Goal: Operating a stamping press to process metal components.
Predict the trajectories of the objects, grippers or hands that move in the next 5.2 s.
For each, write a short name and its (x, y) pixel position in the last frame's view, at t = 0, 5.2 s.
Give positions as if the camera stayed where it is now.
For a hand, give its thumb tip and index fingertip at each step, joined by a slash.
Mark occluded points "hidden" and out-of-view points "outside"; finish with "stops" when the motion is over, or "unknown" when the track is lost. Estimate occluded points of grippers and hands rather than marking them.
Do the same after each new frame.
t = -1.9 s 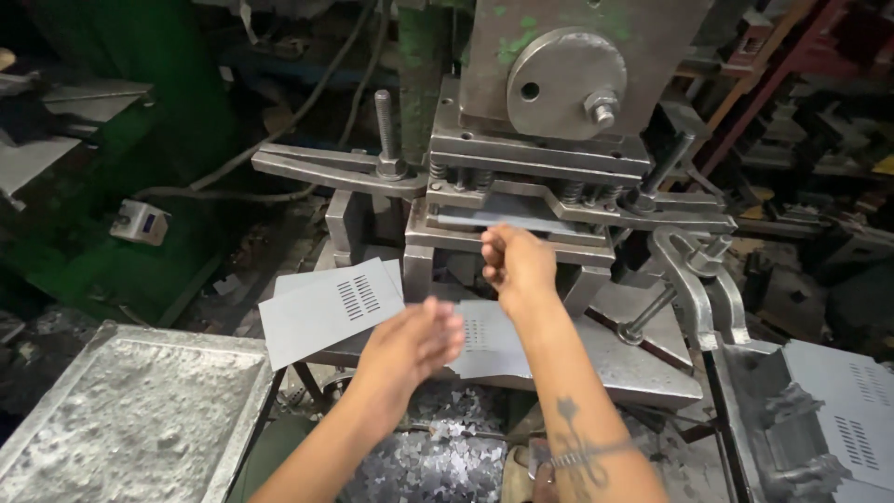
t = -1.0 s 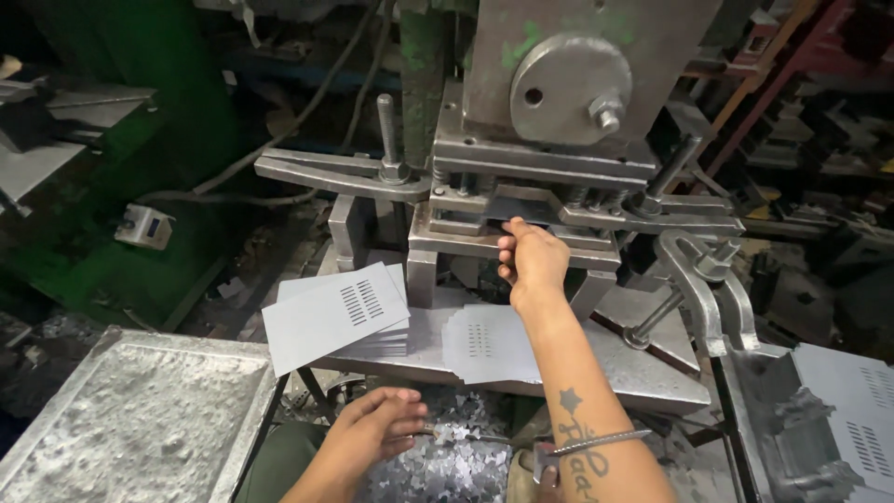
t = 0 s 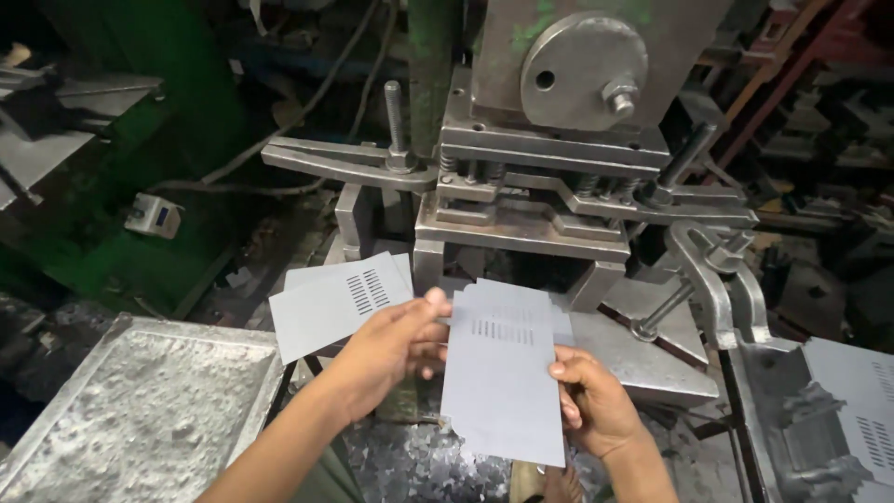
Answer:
gray slotted metal sheet: (504, 374) (490, 335)

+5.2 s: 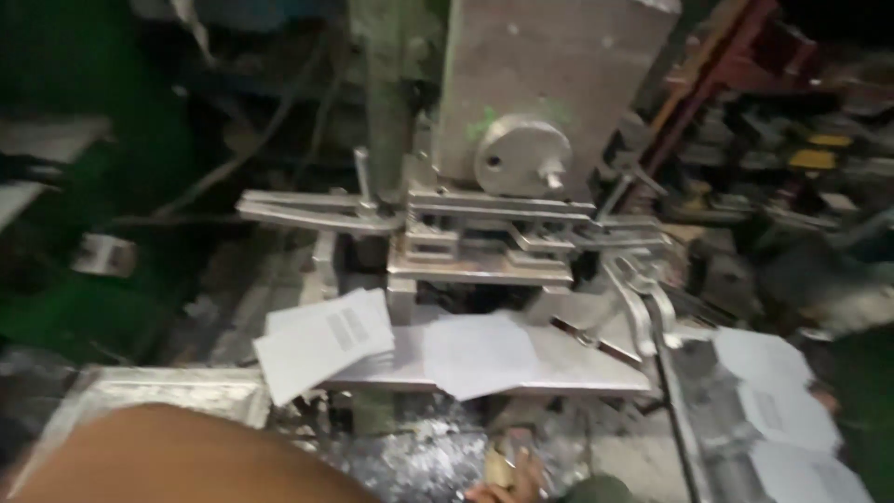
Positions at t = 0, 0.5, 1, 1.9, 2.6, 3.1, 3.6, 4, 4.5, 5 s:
gray slotted metal sheet: (326, 348) (326, 348) (326, 348) (326, 348) (337, 344) (468, 320) (497, 256) stops

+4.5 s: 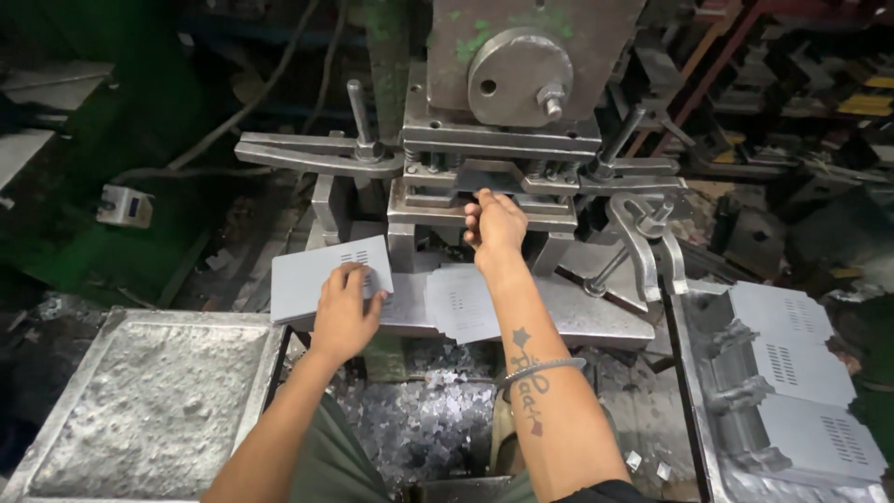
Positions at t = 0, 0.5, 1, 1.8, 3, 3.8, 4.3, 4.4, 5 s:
gray slotted metal sheet: (487, 184) (485, 187) (454, 298) (476, 209) (486, 188) (484, 187) (474, 287) (454, 321) (454, 321)
gray slotted metal sheet: (331, 277) (331, 277) (331, 277) (331, 277) (331, 277) (331, 277) (331, 277) (331, 277) (319, 249)
left hand: (382, 296)/(369, 273) (383, 296)/(367, 272) (385, 244)/(387, 258) (439, 227)/(434, 229) (380, 337)/(352, 270) (375, 328)/(351, 267) (369, 317)/(348, 265) (368, 303)/(338, 251) (307, 285)/(307, 251)
right hand: (487, 192)/(479, 194) (475, 189)/(470, 190) (496, 293)/(510, 319) (479, 229)/(468, 233) (477, 196)/(476, 199) (481, 194)/(481, 198) (492, 314)/(487, 319) (489, 330)/(472, 343) (467, 362)/(452, 370)

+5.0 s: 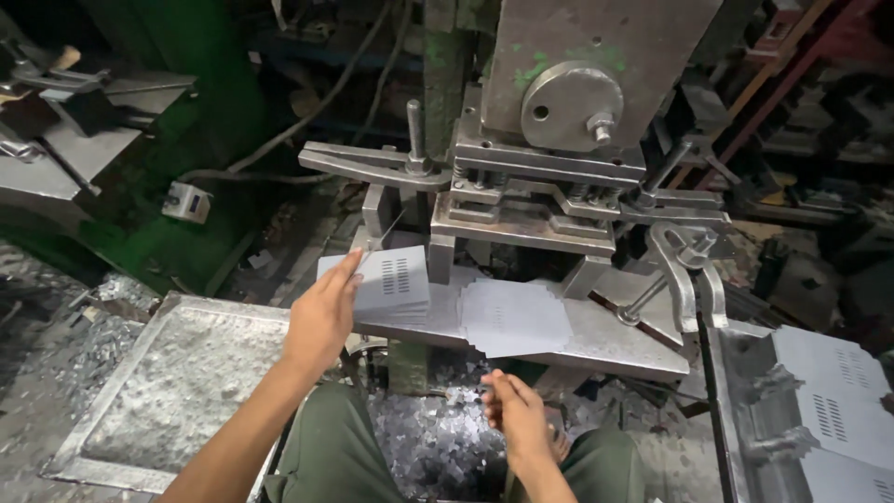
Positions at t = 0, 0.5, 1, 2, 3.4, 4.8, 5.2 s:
gray slotted metal sheet: (370, 251) (490, 301) (523, 218) (530, 199) (513, 277) (530, 204) (533, 201)
left hand: (356, 284)/(359, 253) (439, 342)/(444, 295) (406, 342)/(391, 286) (403, 345)/(388, 287) (410, 308)/(397, 280) (423, 328)/(398, 279) (424, 339)/(398, 280)
right hand: (499, 375)/(483, 382) (512, 325)/(503, 307) (522, 238)/(522, 240) (523, 213)/(522, 212) (543, 287)/(545, 316) (514, 213)/(507, 215) (528, 213)/(520, 216)

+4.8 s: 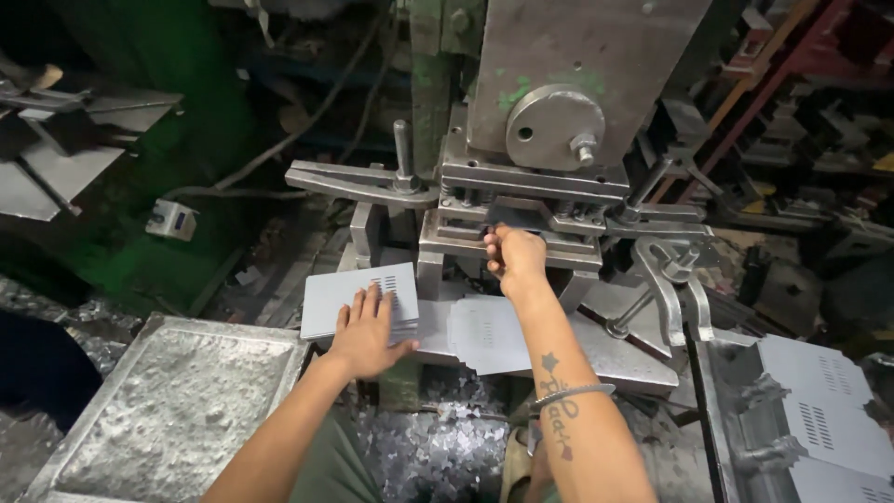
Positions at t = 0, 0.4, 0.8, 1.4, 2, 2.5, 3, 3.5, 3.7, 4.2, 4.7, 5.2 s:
gray slotted metal sheet: (517, 219) (520, 216) (520, 219) (517, 249) (497, 334) stops
gray slotted metal sheet: (359, 299) (359, 299) (359, 299) (359, 299) (358, 308) (384, 290) (510, 245) (519, 215) (516, 215) (516, 214) (517, 219) (502, 283)
left hand: (413, 343)/(387, 294) (413, 354)/(387, 296) (415, 356)/(388, 294) (411, 351)/(386, 292) (356, 368)/(311, 345) (332, 337)/(345, 336) (443, 248)/(457, 262) (413, 340)/(393, 294) (413, 343)/(393, 294) (410, 345)/(391, 293) (413, 345)/(393, 293) (405, 301)/(392, 286)
right hand: (501, 228)/(494, 229) (515, 228)/(508, 230) (512, 227)/(506, 230) (515, 261)/(518, 272) (501, 372)/(481, 386) (499, 375)/(477, 382) (507, 269)/(497, 267) (500, 230)/(496, 227) (505, 229)/(504, 225) (513, 228)/(507, 229) (509, 227)/(505, 228) (523, 296)/(526, 317)

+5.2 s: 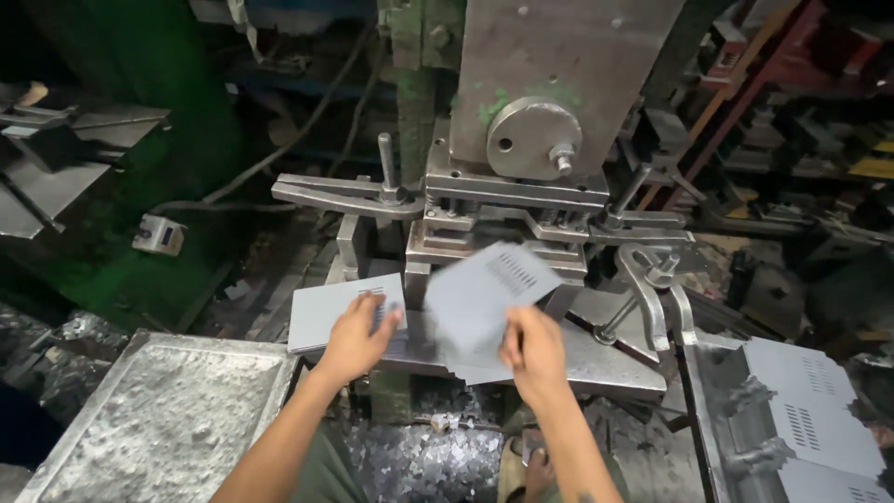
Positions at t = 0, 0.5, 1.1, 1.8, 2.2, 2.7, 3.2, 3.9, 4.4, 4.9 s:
gray slotted metal sheet: (490, 295) (512, 308) (507, 234) (509, 232) (507, 234) (503, 244) (495, 345) stops
gray slotted metal sheet: (346, 312) (346, 312) (346, 312) (346, 312) (346, 312) (346, 312) (346, 312) (346, 311) (335, 312) (295, 313)
left hand: (395, 314)/(382, 300) (436, 287)/(446, 289) (410, 285)/(405, 281) (395, 357)/(371, 309) (395, 357)/(370, 307) (394, 360)/(369, 309) (312, 308)/(277, 298) (294, 330)/(299, 337) (275, 330)/(290, 341) (220, 342)/(242, 338)
right hand: (511, 307)/(514, 328) (537, 348)/(530, 323) (490, 243)/(491, 242) (502, 244)/(502, 243) (499, 242)/(500, 242) (499, 253)/(503, 261) (499, 388)/(483, 405) (503, 402)/(485, 415) (500, 405)/(484, 418) (496, 404)/(478, 414)

